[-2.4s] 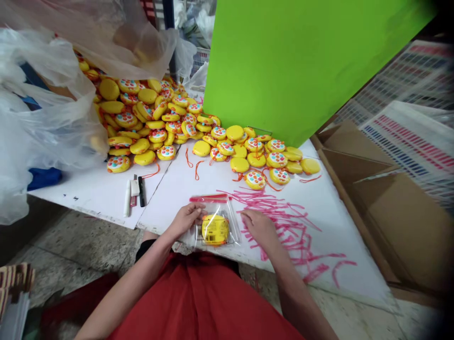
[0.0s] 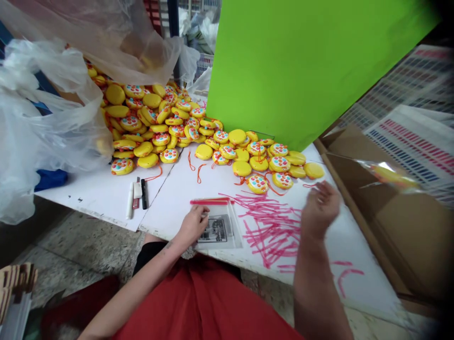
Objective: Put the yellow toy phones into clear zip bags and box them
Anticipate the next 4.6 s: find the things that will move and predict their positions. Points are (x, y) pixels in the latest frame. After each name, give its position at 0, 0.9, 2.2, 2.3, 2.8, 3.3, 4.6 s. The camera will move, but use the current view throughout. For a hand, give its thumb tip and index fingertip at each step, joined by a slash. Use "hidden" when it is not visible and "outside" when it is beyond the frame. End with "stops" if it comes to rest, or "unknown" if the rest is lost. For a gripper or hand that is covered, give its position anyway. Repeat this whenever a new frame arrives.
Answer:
yellow toy phone: (258, 184) (266, 179) (216, 215) (217, 215) (213, 233) (214, 228) (215, 224)
left hand: (207, 217)/(210, 213) (218, 219)/(216, 217) (214, 211)/(212, 210) (215, 211)/(213, 210) (211, 207)/(209, 203) (207, 207)/(207, 209) (202, 207)/(204, 208)
right hand: (312, 192)/(325, 182) (260, 184)/(267, 171) (228, 201)/(224, 197) (231, 202)/(227, 199) (228, 203)/(227, 195) (226, 202)/(222, 192) (238, 198)/(235, 197)

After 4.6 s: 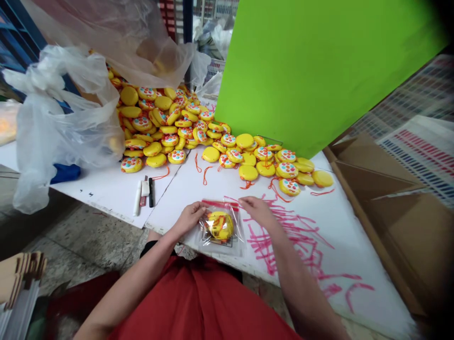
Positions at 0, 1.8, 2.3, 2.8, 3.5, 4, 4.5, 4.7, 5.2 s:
yellow toy phone: (220, 226) (369, 206) hidden hidden hidden hidden hidden hidden hidden
yellow toy phone: (289, 187) hidden (286, 191) (289, 183) (222, 213) (221, 222) (217, 231) (219, 232) (220, 231)
clear bag with red strip: (221, 225) (373, 206) hidden hidden hidden hidden hidden hidden hidden
left hand: (208, 208)/(210, 210) (218, 218)/(216, 214) (220, 217)/(218, 213) (221, 217)/(220, 217) (223, 218)/(222, 217) (223, 215)/(222, 216) (211, 209)/(210, 208) (211, 208)/(213, 210) (216, 211)/(222, 208)

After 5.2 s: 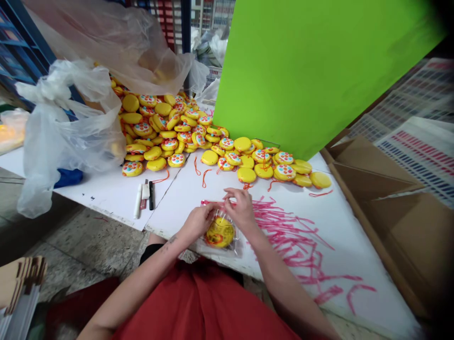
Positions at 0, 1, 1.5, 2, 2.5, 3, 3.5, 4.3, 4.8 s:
yellow toy phone: (219, 232) (220, 229) (221, 228) (220, 225) (225, 223) (386, 198) hidden hidden hidden
yellow toy phone: (246, 175) (246, 175) (246, 175) (246, 175) (246, 175) (246, 175) (244, 177) (232, 202) (224, 205)
clear bag with red strip: (221, 230) (221, 226) (221, 225) (221, 223) (224, 222) (387, 198) hidden hidden hidden
left hand: (215, 212)/(221, 209) (206, 211)/(209, 211) (206, 210)/(209, 210) (204, 210)/(209, 208) (200, 215)/(204, 218) (215, 216)/(214, 212) (217, 217)/(216, 216) (220, 215)/(214, 199) (222, 218)/(220, 216)
right hand: (230, 199)/(225, 190) (249, 194)/(248, 196) (252, 195)/(249, 195) (238, 208)/(235, 206) (240, 205)/(242, 208) (281, 176)/(283, 171) (241, 181)/(250, 170) (240, 201)/(241, 194) (228, 203)/(229, 198)

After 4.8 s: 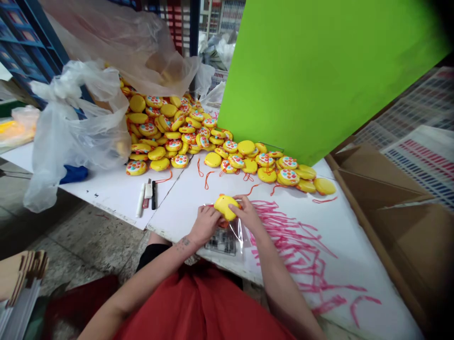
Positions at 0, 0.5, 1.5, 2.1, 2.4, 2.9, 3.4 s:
yellow toy phone: (226, 207) (223, 223) (221, 232) (224, 235) (223, 233) (222, 228) (221, 228)
left hand: (224, 221)/(222, 219) (224, 216)/(222, 216) (218, 210)/(224, 210) (221, 211)/(226, 210) (219, 213)/(224, 212) (209, 208)/(210, 212) (210, 208)/(210, 212)
right hand: (230, 205)/(231, 200) (234, 211)/(231, 205) (221, 206)/(214, 196) (225, 208)/(219, 201) (232, 202)/(228, 197) (279, 201)/(281, 195) (232, 209)/(230, 207)

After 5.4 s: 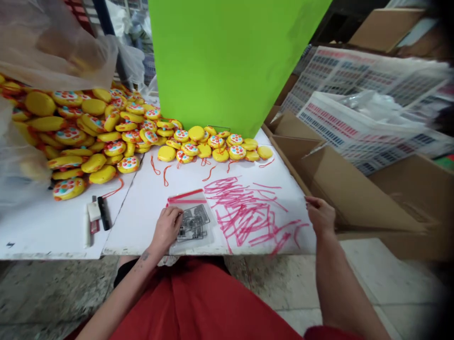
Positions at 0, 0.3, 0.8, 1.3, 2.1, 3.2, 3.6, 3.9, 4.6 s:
bunch of pink plastic strips: (243, 211) (243, 211) (244, 211) (243, 212) (242, 201) (238, 200) (233, 195) (246, 201) (269, 194)
left hand: (182, 215)/(184, 214) (183, 215)/(185, 214) (182, 216)/(185, 215) (204, 225)/(207, 223) (237, 210)/(225, 183) (230, 200)/(230, 199) (233, 190)/(226, 196) (242, 198)/(230, 204) (234, 203)/(228, 202)
right hand: (307, 204)/(304, 198) (309, 234)/(306, 223) (281, 215)/(273, 210) (282, 249)/(288, 220) (243, 220)/(248, 192) (227, 202)/(228, 200) (229, 190)/(227, 189) (244, 173)/(244, 186) (259, 200)/(263, 194)

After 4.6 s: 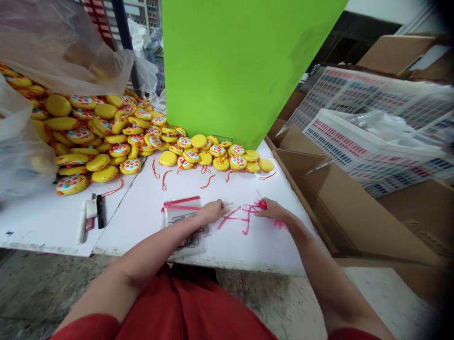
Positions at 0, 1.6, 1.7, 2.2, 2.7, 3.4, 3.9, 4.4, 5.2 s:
bunch of pink plastic strips: (264, 207) (229, 213) (232, 212) (238, 220) (233, 298) (226, 301) (228, 285) (246, 327) (233, 297)
left hand: (229, 213)/(223, 211) (224, 212)/(223, 213) (223, 212)/(222, 212) (219, 226)/(227, 215) (228, 271)/(249, 278) (229, 306)/(214, 312) (229, 291)/(219, 315) (222, 308)/(248, 306) (224, 281)/(220, 285)
right hand: (256, 213)/(262, 207) (220, 201)/(221, 204) (224, 199)/(224, 203) (230, 205)/(227, 204) (218, 280)/(221, 280) (223, 291)/(231, 303) (222, 261)/(229, 274) (223, 308)/(221, 253) (220, 291)/(213, 256)

